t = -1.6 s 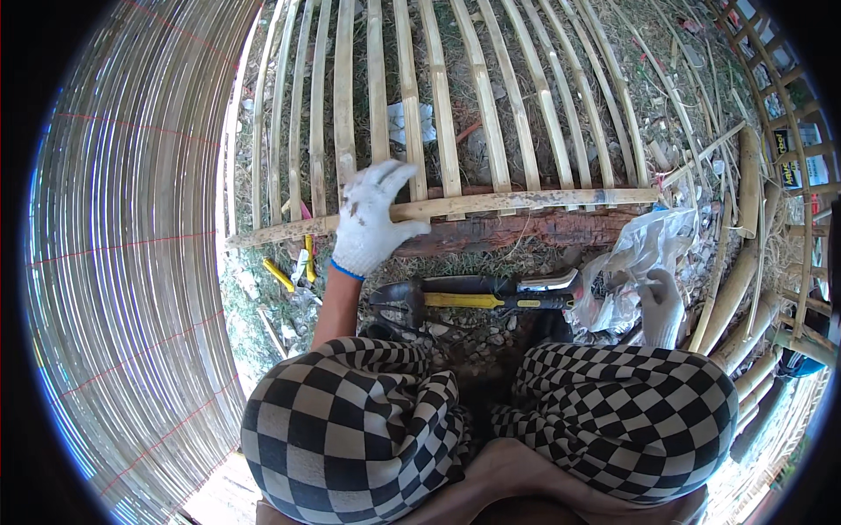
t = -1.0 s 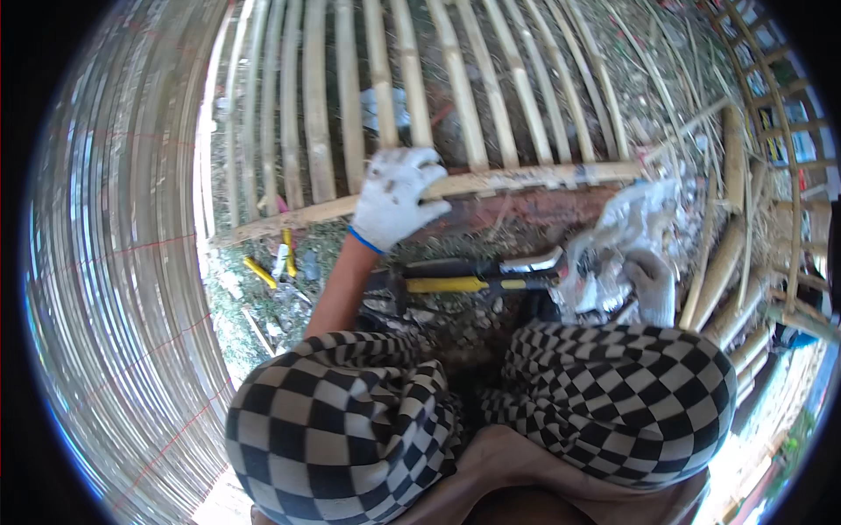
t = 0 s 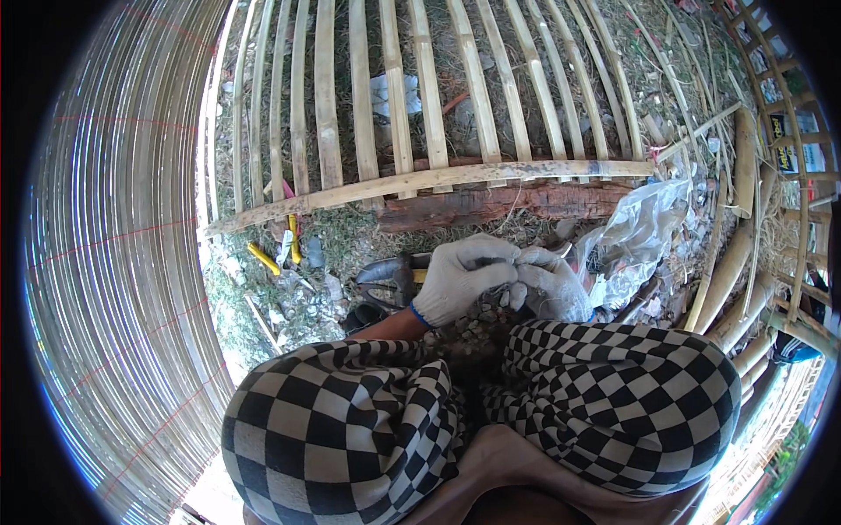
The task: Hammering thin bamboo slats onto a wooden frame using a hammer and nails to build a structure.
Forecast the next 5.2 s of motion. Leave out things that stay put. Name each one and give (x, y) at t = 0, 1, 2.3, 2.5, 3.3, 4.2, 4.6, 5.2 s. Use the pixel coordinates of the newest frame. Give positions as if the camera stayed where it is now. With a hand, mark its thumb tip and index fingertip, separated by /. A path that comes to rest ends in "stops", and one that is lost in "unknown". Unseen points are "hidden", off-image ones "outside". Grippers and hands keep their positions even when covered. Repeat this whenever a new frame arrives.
yellow-handled hammer: (420, 276) (420, 276) (463, 279) (478, 277) (511, 240) (508, 245) (511, 246) (517, 222)
small metal nail: (515, 264) hidden hidden hidden hidden hidden hidden (449, 172)
left hand: (510, 276)/(515, 255) (385, 158)/(386, 153) (434, 164)/(432, 163) (426, 160)/(424, 156) (421, 168)/(421, 164) (430, 165)/(428, 161) (422, 165)/(422, 159) (447, 177)/(444, 173)
right hand: (519, 268)/(512, 265) (515, 260)/(508, 253) (510, 293)/(507, 270) (517, 303)/(519, 283) (531, 273)/(538, 261) (526, 279)/(532, 266) (528, 281)/(532, 269) (528, 270)/(527, 258)

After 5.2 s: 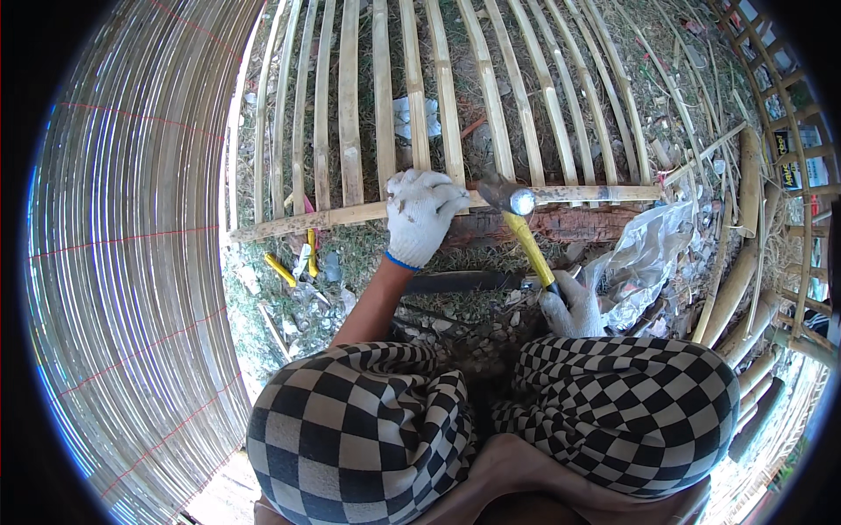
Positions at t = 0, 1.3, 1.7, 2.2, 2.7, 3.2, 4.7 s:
yellow-handled hammer: (530, 245) (515, 218) (517, 222) (516, 217) (528, 211) (507, 211) (512, 285)
left hand: (463, 201)/(460, 196) (464, 202)/(457, 198) (464, 200)/(457, 195) (463, 202)/(456, 200) (440, 217)/(438, 187) (445, 217)/(440, 193) (445, 222)/(438, 190)
right hand: (539, 292)/(538, 280) (534, 261)/(535, 213) (531, 264)/(529, 222) (536, 263)/(533, 221) (542, 259)/(545, 215) (534, 258)/(529, 221) (528, 307)/(526, 273)

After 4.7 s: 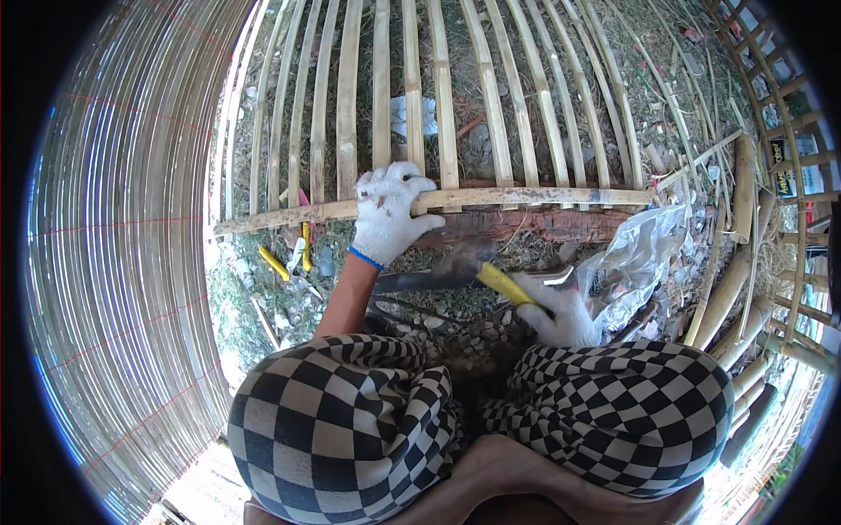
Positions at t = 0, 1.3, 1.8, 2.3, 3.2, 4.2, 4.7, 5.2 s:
yellow-handled hammer: (502, 282) (481, 297) stops
bamboo slat panel with crossbar: (430, 108) (432, 102) (430, 99) (435, 95) (434, 97) (441, 95) (441, 95) (430, 99)
thin bamboo slat: (489, 80) (476, 74) (463, 69) stops
left hand: (437, 220)/(431, 188) (444, 219)/(425, 192) (438, 217)/(423, 191) (438, 218)/(422, 193) (445, 221)/(432, 179) (481, 220)/(485, 181) (473, 223)/(480, 183) (400, 226)/(391, 175)
right hand: (518, 305)/(516, 271) (496, 217)/(497, 214) (474, 224)/(491, 192) (464, 213)/(462, 185) (498, 224)/(511, 184) (498, 281)/(504, 265) (500, 282)/(507, 268) (507, 232)/(516, 181)

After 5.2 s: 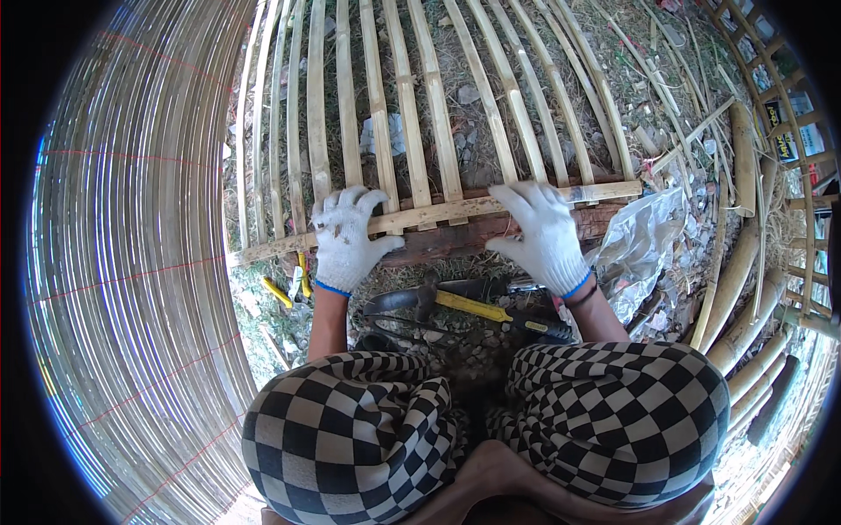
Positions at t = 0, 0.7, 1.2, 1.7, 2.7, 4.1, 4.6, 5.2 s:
thin bamboo slat: (435, 84) (435, 84) (435, 84) (435, 84) (435, 84) (406, 88) stops
left hand: (396, 243)/(381, 195) (273, 177)/(240, 185) (253, 170)/(251, 195) (235, 186)/(234, 209) (418, 238)/(412, 195) (419, 237)/(415, 208) (425, 235)/(416, 206) (428, 234)/(416, 208)
right hand: (501, 240)/(504, 188) (475, 227)/(477, 187) (474, 225)/(479, 188) (449, 234)/(455, 194) (435, 229)/(437, 187) (427, 185)/(419, 160) (433, 184)/(423, 161) (438, 183)/(426, 165)

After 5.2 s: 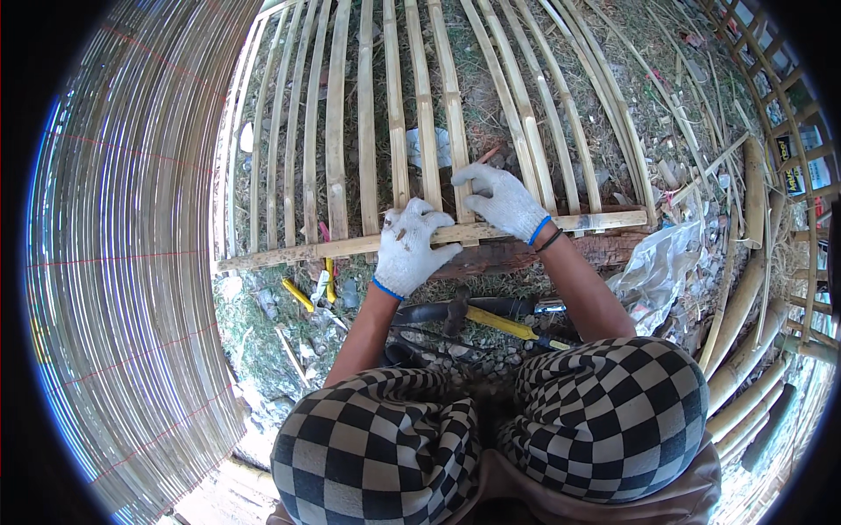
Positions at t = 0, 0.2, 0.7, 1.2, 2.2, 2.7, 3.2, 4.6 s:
left hand: (456, 251)/(446, 225) (456, 251)/(446, 225) (456, 250)/(445, 223) (456, 250)/(446, 223) (446, 254)/(436, 218) (489, 302)/(491, 277) (502, 311)/(506, 289) (529, 283)/(528, 266)
right hand: (468, 201)/(458, 183) (469, 201)/(457, 182) (469, 201)/(457, 182) (469, 200)/(457, 182) (563, 211)/(571, 190) (612, 303)/(613, 294) (626, 304)/(628, 298) (536, 272)/(536, 271)

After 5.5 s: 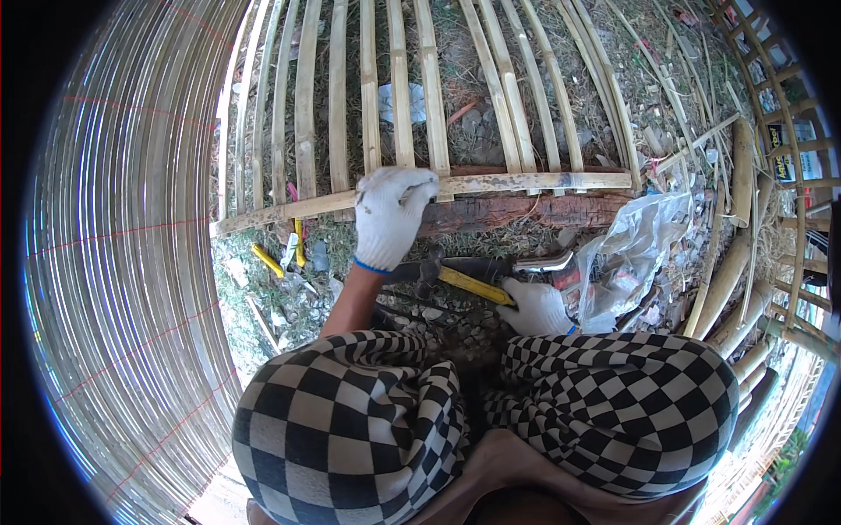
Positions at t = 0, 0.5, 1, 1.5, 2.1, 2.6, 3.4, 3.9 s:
yellow-handled hammer: (477, 286) (518, 254) (493, 208) (496, 211) (507, 203) (537, 204) (579, 240) (486, 193)
small metal nail: (470, 198) (444, 182) (450, 185) hidden hidden hidden hidden hidden
left hand: (430, 188)/(429, 182) (440, 182)/(443, 179) (440, 186)/(438, 181) (441, 189)/(441, 184) (441, 189)/(441, 183) (419, 209)/(416, 178) (426, 205)/(421, 177) (415, 211)/(411, 181)
right hand: (499, 314)/(503, 288) (523, 292)/(526, 257) (511, 259)/(513, 202) (512, 254)/(509, 199) (515, 252)/(512, 201) (536, 252)/(544, 195) (523, 252)/(522, 208) (512, 241)/(505, 199)

